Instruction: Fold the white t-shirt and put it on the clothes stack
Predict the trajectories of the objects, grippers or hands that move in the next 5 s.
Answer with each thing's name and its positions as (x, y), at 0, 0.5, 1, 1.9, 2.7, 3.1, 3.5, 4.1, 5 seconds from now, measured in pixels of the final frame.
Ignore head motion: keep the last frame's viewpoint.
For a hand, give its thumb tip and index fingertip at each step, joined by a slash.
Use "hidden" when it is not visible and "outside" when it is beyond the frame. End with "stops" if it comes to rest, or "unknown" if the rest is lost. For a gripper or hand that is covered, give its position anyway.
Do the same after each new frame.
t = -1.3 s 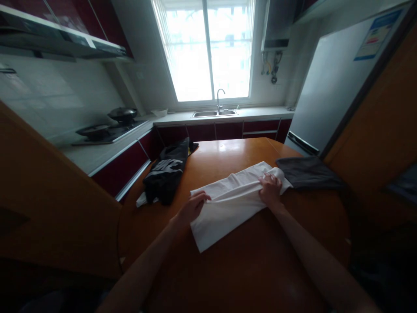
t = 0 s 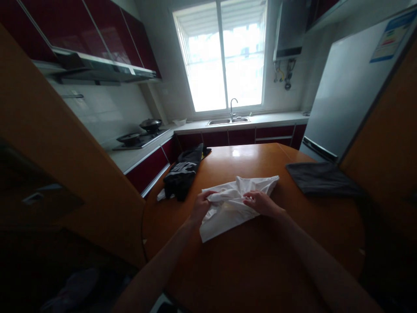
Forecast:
white t-shirt: (231, 203) (232, 212) (223, 199) (220, 193) (215, 169) (210, 187) (211, 145) (188, 167) (185, 170)
left hand: (215, 200)/(220, 195) (225, 217)/(225, 214) (206, 176)/(204, 174) (218, 150)/(215, 146) (176, 128)/(176, 130) (204, 140)/(203, 138) (172, 93)/(180, 98) (181, 195)/(179, 189) (189, 186)/(189, 178)
right hand: (245, 199)/(245, 199) (241, 196)/(240, 201) (256, 186)/(255, 192) (232, 205)/(234, 180) (278, 178)/(277, 177) (271, 181)/(270, 177) (263, 185)/(261, 182) (261, 186)/(260, 184) (301, 179)/(305, 175)

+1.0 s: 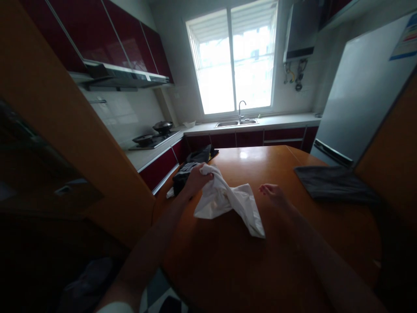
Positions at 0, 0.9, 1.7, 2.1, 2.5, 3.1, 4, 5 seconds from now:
white t-shirt: (228, 198) (226, 191) (220, 169) (215, 185) (217, 145) (194, 165) stops
dark gray garment: (333, 184) (333, 184) (333, 184) (333, 184) (333, 184) (333, 184) (334, 179) (270, 214)
left hand: (212, 176)/(210, 174) (224, 150)/(221, 147) (185, 129)/(185, 131) (211, 141)/(210, 139) (183, 96)/(190, 102) (188, 193)/(187, 188) (196, 185)/(197, 177) (216, 193)/(218, 192)
right hand: (262, 187)/(261, 193) (236, 204)/(239, 180) (285, 180)/(284, 179) (277, 183)/(277, 179) (270, 186)/(267, 184) (267, 188)/(266, 186) (310, 182)/(314, 178) (278, 191)/(282, 188)

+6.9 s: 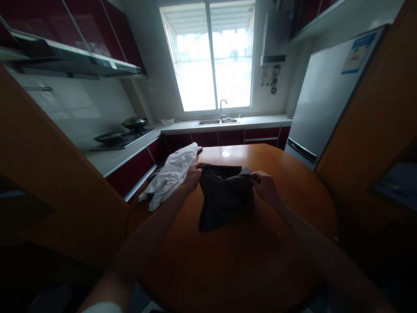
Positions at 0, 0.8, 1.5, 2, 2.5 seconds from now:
dark gray garment: (224, 194) (226, 197) (235, 191) (240, 193) (225, 151)
left hand: (205, 169)/(209, 166) (191, 183)/(198, 179) (170, 178)/(177, 173) (186, 197)/(186, 194) (193, 92)/(192, 91)
right hand: (249, 178)/(248, 177) (235, 195)/(240, 194) (309, 180)/(312, 179) unknown

